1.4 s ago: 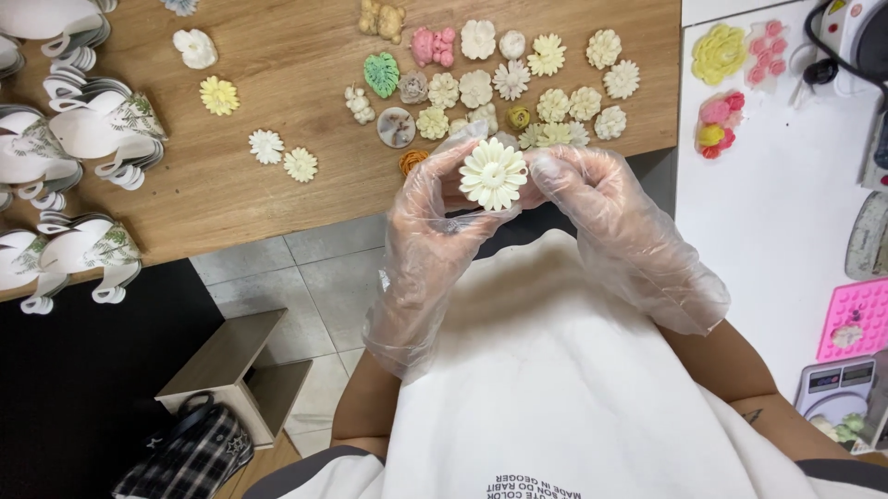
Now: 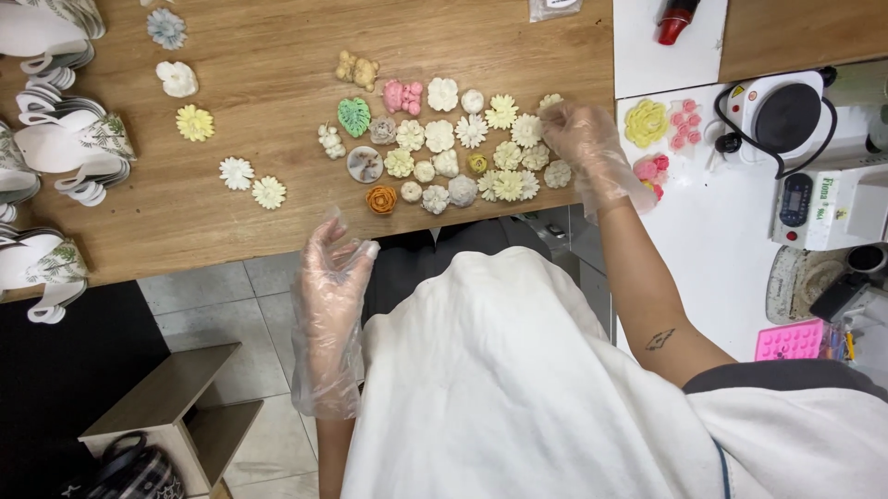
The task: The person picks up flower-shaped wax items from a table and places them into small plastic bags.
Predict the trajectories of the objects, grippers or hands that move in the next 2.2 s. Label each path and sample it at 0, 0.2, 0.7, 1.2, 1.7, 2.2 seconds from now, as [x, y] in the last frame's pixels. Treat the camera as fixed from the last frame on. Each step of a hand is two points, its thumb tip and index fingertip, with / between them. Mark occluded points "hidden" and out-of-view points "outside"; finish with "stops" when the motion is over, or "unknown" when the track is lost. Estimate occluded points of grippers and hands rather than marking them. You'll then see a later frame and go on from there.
pale yellow daisy wax flower: [269, 191] [269, 191] [256, 199] [290, 208] [379, 230] [417, 258]
left hand: [370, 249]/[333, 218] [326, 253]/[296, 238] [289, 193]/[230, 197] [309, 203]/[277, 197] [417, 259]/[370, 177] [443, 291]/[406, 207]
right hand: [546, 124]/[544, 115] [572, 95]/[571, 98] [556, 95]/[564, 100] [499, 118]/[503, 111] [434, 247]/[411, 171] [471, 275]/[439, 206]

